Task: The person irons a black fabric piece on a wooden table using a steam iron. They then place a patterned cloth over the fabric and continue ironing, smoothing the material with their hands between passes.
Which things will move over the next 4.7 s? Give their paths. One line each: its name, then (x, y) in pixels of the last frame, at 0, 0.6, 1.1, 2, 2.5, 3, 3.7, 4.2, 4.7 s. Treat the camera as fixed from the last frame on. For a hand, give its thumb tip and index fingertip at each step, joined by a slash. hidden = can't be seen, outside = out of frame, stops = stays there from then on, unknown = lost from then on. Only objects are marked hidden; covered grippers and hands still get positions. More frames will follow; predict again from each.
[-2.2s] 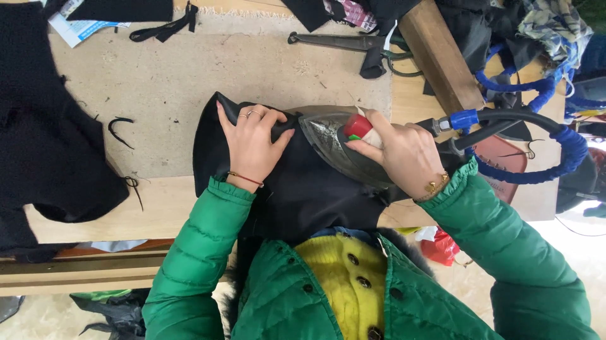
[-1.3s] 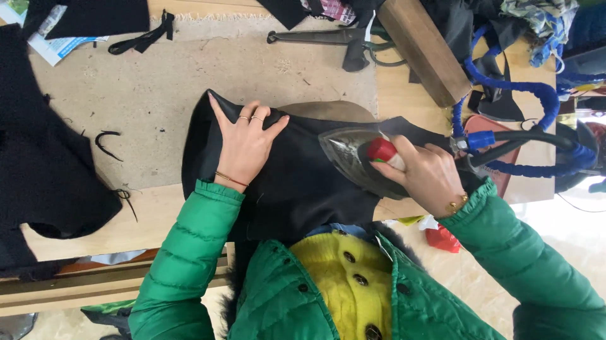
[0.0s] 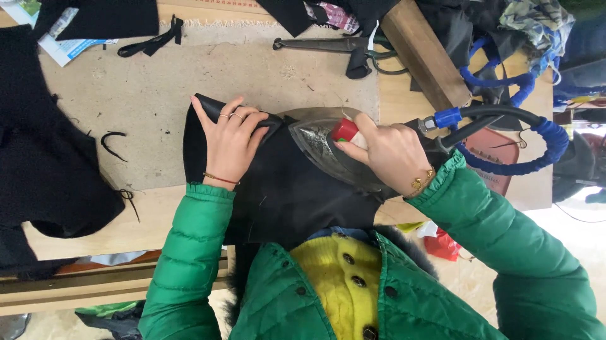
steam iron with red handle: (354, 151) (346, 148) (359, 165) (381, 168) (443, 187) (520, 197) (537, 201) stops
black fabric piece: (289, 189) (284, 186) (289, 189) (298, 184) (319, 181) (322, 178) (308, 180) (301, 178) (292, 180)
wooden block: (426, 55) (426, 55) (426, 55) (426, 55) (426, 55) (426, 55) (417, 49) (390, 81) (328, 135)
left hand: (265, 126)/(265, 116) (266, 126)/(265, 119) (284, 136)/(295, 129) (285, 144)/(299, 131) (291, 137)/(291, 128) (270, 152)/(263, 139) (259, 152)/(256, 139) (257, 142)/(255, 135) (253, 131)/(253, 122)
right hand: (340, 147)/(359, 130) (332, 136)/(353, 118) (355, 151)/(377, 137) (362, 163)/(381, 145) (429, 189)/(441, 172) (532, 178)/(528, 183) (407, 75)/(421, 44) (386, 116)/(399, 76) (331, 165)/(331, 134)

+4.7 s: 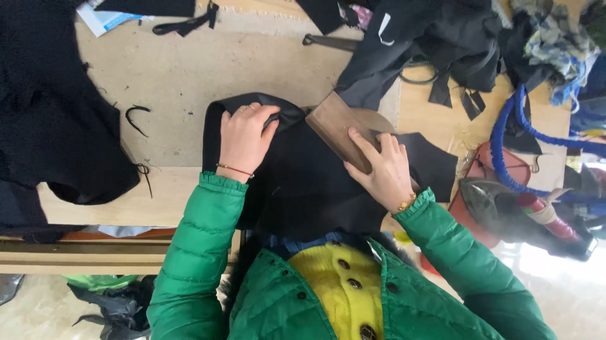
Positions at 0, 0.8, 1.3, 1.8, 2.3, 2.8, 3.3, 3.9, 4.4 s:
black fabric piece: (308, 175) (319, 170) (318, 172) (319, 174) (322, 177) (329, 111) (310, 118) (304, 116) (302, 118)
wooden block: (348, 134) (400, 41) (375, 45) (427, 26) (433, 39) stops
left hand: (276, 122)/(277, 113) (291, 143)/(277, 110) (278, 136)/(276, 116) (257, 133)/(263, 122) (300, 133)/(297, 114) (293, 36)/(295, 29) (240, 161)/(242, 162) (328, 186)/(324, 152) (357, 194)/(348, 155)
right hand: (347, 164)/(352, 133) (397, 77)/(409, 35) (363, 69)/(370, 40) (416, 46)/(432, 20) (395, 154)/(396, 124) (506, 90)/(510, 88) (392, 182)/(386, 181) (416, 138)/(415, 123) (413, 123)/(419, 121)

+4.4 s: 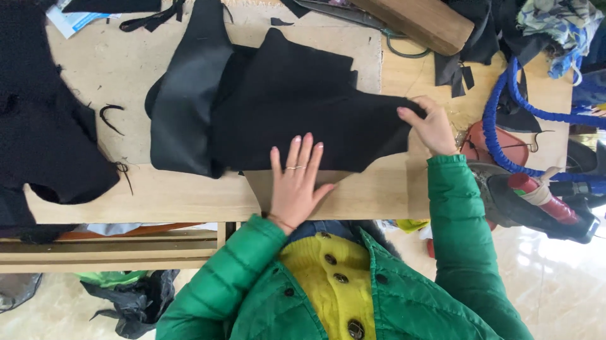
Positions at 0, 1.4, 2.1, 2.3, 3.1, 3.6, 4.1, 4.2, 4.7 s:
black fabric piece: (276, 109) (279, 108) (278, 108) (281, 107) (278, 101) (283, 99) (290, 107) (289, 107) (285, 108)
left hand: (335, 184)/(322, 144) (272, 172)/(266, 152) (282, 144)/(286, 144) (287, 148)/(290, 144) (286, 145)/(285, 134) (302, 147)/(310, 136) (297, 190)/(288, 151) (295, 194)/(284, 157) (296, 201)/(279, 169)
right hand: (394, 108)/(401, 106) (378, 125)/(385, 133) (380, 123)/(385, 133) (382, 115)/(391, 127) (327, 134)/(312, 124) (405, 109)/(389, 103) (380, 161)/(388, 122) (351, 166)/(351, 127) (348, 170)/(361, 133)

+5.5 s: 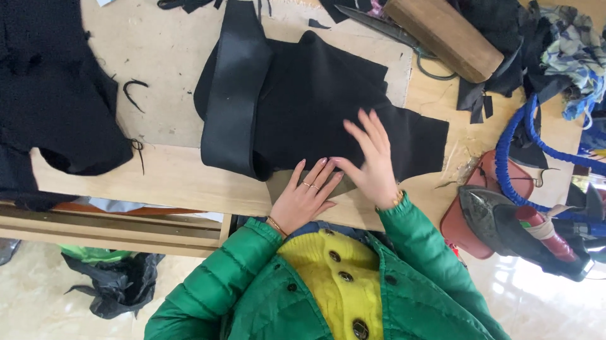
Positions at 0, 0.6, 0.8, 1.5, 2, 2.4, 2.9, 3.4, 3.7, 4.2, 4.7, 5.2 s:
black fabric piece: (314, 106) (304, 109) (306, 110) (350, 105) (348, 104) (352, 102) (353, 106) (316, 130) stops
blue and white floral cloth: (574, 59) (574, 59) (574, 59) (574, 59) (585, 53) (568, 50) outside (392, 233) (373, 246) (336, 241) (376, 236) (377, 232)
left hand: (338, 204)/(344, 174) (333, 194)/(327, 158) (335, 194)/(328, 157) (355, 191)/(359, 156) (357, 192)/(359, 157) (358, 187)/(358, 154) (365, 192)/(364, 156) (382, 287)/(377, 237) (339, 240)/(344, 228) (327, 248)/(331, 245) (316, 235)/(322, 227) (291, 205)/(285, 205)
right hand: (333, 159)/(344, 123) (374, 127)/(387, 100) (338, 195)/(341, 155) (424, 161)/(440, 137) (576, 62)/(604, 58) (601, 60)/outside outside (416, 206)/(422, 213) (410, 229)/(410, 230) (355, 240)/(351, 230) (442, 236)/(447, 222) (447, 227)/(442, 209)

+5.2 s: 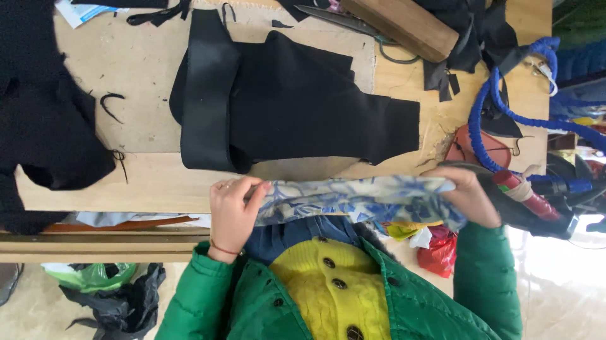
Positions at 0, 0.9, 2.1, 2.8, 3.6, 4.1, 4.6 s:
steam iron with red handle: (516, 198) (499, 193) (300, 144) (299, 147) (297, 149) (296, 149) (301, 149)
blue and white floral cloth: (355, 200) (335, 150) (318, 183) stops
left hand: (270, 184)/(264, 186) (305, 182)/(284, 147) (246, 176)/(242, 159) (232, 179)/(228, 164) (249, 181)/(246, 172) stops
right hand: (425, 190)/(418, 175) (488, 195)/(504, 181) (301, 158)/(315, 136) (306, 164)/(306, 133) (304, 165)/(303, 134) stops

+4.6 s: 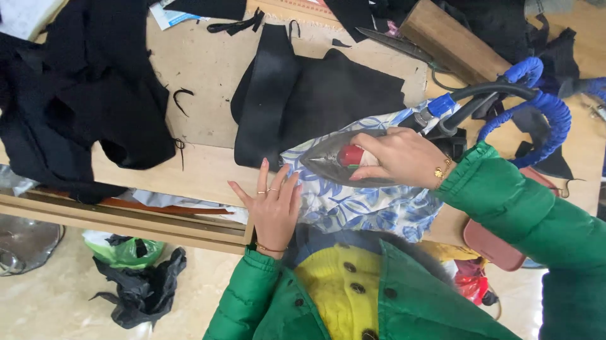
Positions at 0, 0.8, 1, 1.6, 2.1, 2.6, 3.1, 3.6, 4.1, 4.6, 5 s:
steam iron with red handle: (364, 158) (363, 157) (363, 159) (357, 162) (385, 157) (397, 155) (425, 176) (523, 235) (528, 230) (543, 234) (543, 234)
black fabric piece: (317, 96) (317, 96) (317, 96) (317, 96) (317, 96) (317, 96) (317, 96) (317, 96) (317, 96) (340, 109) (328, 113)
blue and white floral cloth: (360, 194) (360, 194) (360, 194) (360, 194) (360, 194) (360, 194) (360, 194) (394, 168) (419, 177) (420, 196) (414, 201)
left hand: (299, 184)/(299, 174) (294, 183)/(292, 175) (292, 184)/(291, 176) (293, 186)/(294, 178) (301, 184)/(307, 175) (309, 157)/(311, 150) (313, 146)/(313, 137) (347, 164)/(347, 168) (431, 241)/(430, 239) (344, 134)/(343, 111) (307, 140)/(307, 114)
right hand: (352, 176)/(358, 147) (350, 172)/(361, 149) (351, 178)/(357, 150) (342, 177)/(355, 155) (373, 165)/(390, 146) (382, 167)/(395, 146) (413, 193)/(422, 171) (511, 233)/(525, 216) (489, 233)/(515, 188) (446, 238)/(438, 227) (429, 243)/(422, 232)

